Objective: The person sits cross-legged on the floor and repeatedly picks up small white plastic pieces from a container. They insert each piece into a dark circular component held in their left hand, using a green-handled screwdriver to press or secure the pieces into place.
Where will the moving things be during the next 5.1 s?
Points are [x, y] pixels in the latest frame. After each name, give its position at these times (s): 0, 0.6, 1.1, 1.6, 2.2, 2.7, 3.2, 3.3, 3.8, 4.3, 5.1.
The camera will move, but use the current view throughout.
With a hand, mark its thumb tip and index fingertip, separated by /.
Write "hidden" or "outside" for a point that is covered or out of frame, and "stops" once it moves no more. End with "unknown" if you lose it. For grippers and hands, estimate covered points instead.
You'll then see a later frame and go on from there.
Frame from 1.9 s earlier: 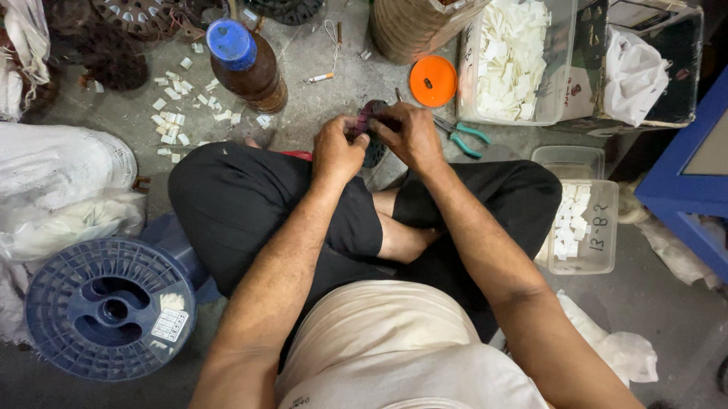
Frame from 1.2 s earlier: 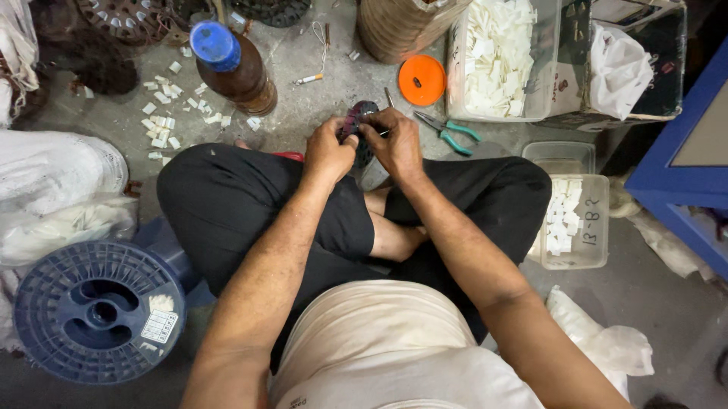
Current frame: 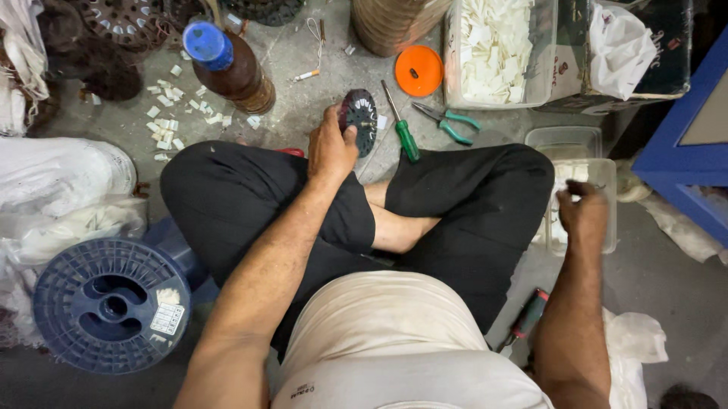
small white plastic piece: hidden hidden [464, 145] [380, 140] [369, 151] [358, 115] [360, 115] [359, 115] hidden hidden hidden
left hand: [355, 131]/[341, 105] [358, 126]/[341, 106] [370, 131]/[370, 135] [373, 141]/[375, 137] [364, 144]/[359, 143] [354, 126]/[346, 112] [356, 131]/[349, 114] [356, 133]/[350, 117] [354, 131]/[345, 113] [355, 127]/[346, 111] [358, 124]/[348, 108]
right hand: [559, 187]/[569, 175] [567, 195]/[574, 186] [480, 155]/[484, 152] [390, 145]/[390, 137] [374, 160]/[374, 144] [361, 115]/[365, 107] [363, 124]/[369, 115] [364, 122]/[368, 118] [362, 117]/[366, 108] [361, 124]/[363, 116] [553, 196]/[563, 184]

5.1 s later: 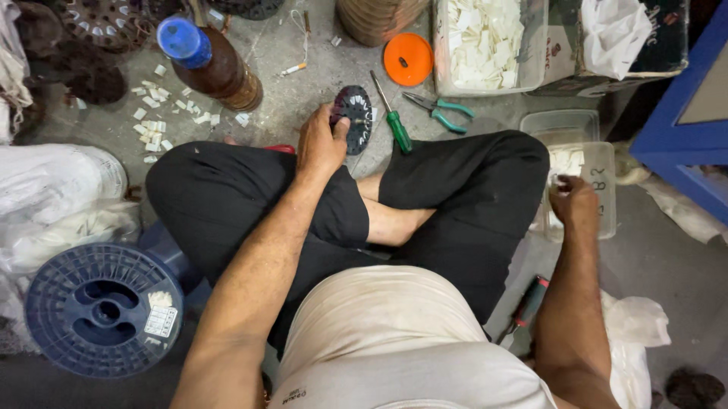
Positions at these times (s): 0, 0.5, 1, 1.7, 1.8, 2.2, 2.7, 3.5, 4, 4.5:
small white plastic piece: hidden hidden [418, 137] [364, 143] [359, 142] [353, 100] hidden hidden hidden hidden
left hand: [347, 118]/[335, 102] [350, 132]/[334, 111] [362, 127]/[360, 121] [361, 141]/[357, 142] [359, 137]/[353, 139] [343, 116]/[329, 102] [346, 119]/[339, 102] [347, 118]/[343, 103] [347, 116]/[339, 104] [349, 118]/[337, 106]
right hand: [549, 183]/[559, 170] [557, 181]/[560, 181] [425, 141]/[423, 133] [367, 146]/[369, 138] [363, 150]/[364, 134] [357, 109]/[360, 103] [357, 108]/[358, 96] [356, 109]/[362, 103] [356, 113]/[357, 104] [372, 122]/[375, 108]

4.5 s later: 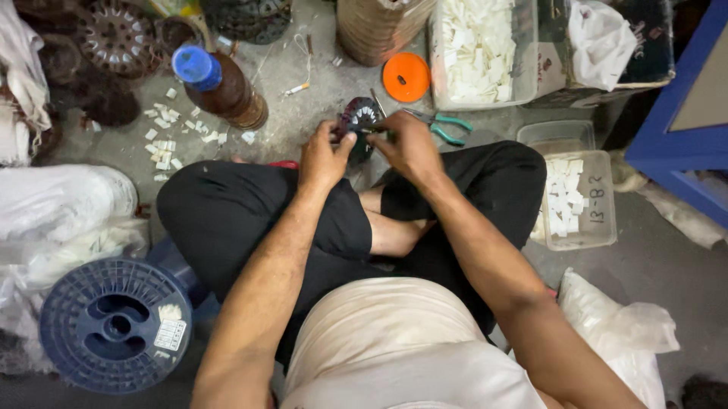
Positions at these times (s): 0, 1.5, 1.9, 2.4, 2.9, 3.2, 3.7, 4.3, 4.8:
small white plastic piece: hidden [440, 137] [362, 140] [358, 136] [356, 132] [355, 129] hidden hidden hidden
left hand: [352, 135]/[340, 123] [353, 132]/[346, 124] [360, 141]/[358, 136] [352, 138]/[347, 135] [350, 142]/[341, 130] stops
right hand: [374, 138]/[377, 125] [446, 149]/[452, 138] [368, 140]/[368, 138] [363, 143]/[366, 130] [357, 137]/[357, 126] [359, 137]/[364, 118] [358, 136]/[358, 127] [359, 135]/[359, 125] [374, 136]/[379, 121]

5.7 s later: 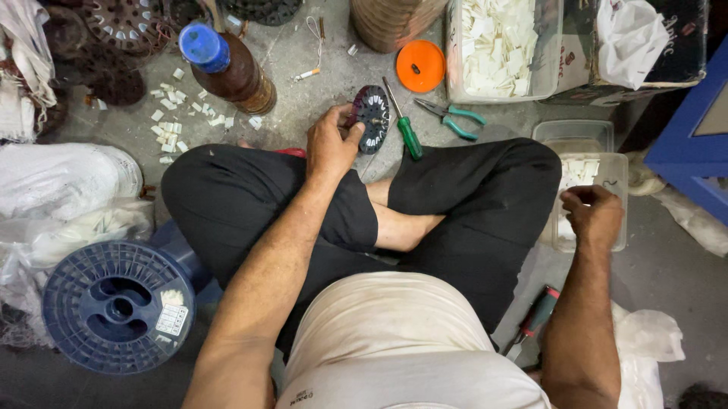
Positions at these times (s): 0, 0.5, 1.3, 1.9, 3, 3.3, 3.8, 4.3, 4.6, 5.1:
small white plastic piece: hidden [402, 132] [373, 140] [367, 114] hidden hidden hidden hidden hidden hidden
left hand: [361, 125]/[352, 109] [374, 130]/[373, 125] [369, 135]/[366, 134] [358, 125]/[352, 111] [358, 125]/[354, 107] [358, 125]/[354, 109] [359, 122]/[350, 106] [366, 130]/[350, 114] [362, 127]/[347, 100] [358, 127]/[344, 90]
right hand: [568, 194]/[572, 189] [411, 139]/[414, 131] [374, 151]/[372, 129] [369, 114]/[373, 110] [369, 112]/[371, 109] [368, 113]/[372, 103] [367, 118]/[368, 109] [477, 121]/[478, 112] [561, 186]/[580, 174] [560, 191]/[570, 187]

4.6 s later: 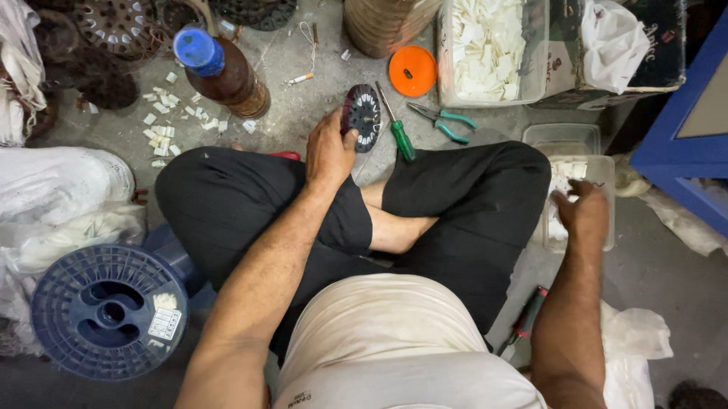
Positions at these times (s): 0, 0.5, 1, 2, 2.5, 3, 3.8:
small white plastic piece: hidden hidden hidden [361, 134] [358, 111] [356, 112] hidden
left hand: [356, 132]/[342, 106] [353, 132]/[338, 95] [353, 122]/[348, 117] [357, 130]/[352, 130] [349, 125]/[342, 112] stops
right hand: [551, 190]/[570, 178] [551, 194]/[560, 190] [423, 135]/[425, 125] [367, 141]/[367, 126] [358, 112]/[362, 105] [357, 121]/[365, 102] [357, 113]/[361, 106]

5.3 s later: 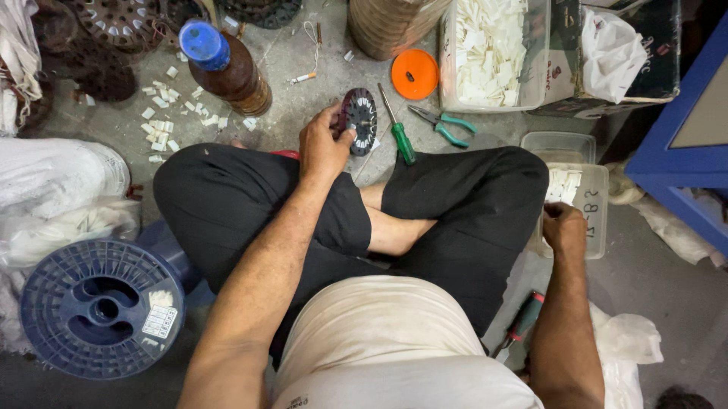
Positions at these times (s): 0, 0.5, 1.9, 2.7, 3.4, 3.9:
small white plastic piece: hidden hidden [371, 148] [355, 118] hidden hidden
left hand: [352, 131]/[341, 103] [353, 137]/[335, 98] [369, 148]/[366, 145] [350, 134]/[343, 114] [349, 134]/[346, 119] [349, 135]/[340, 120]
right hand: [541, 210]/[544, 200] [543, 211]/[548, 202] [376, 147]/[375, 146] [358, 120]/[363, 116] stops

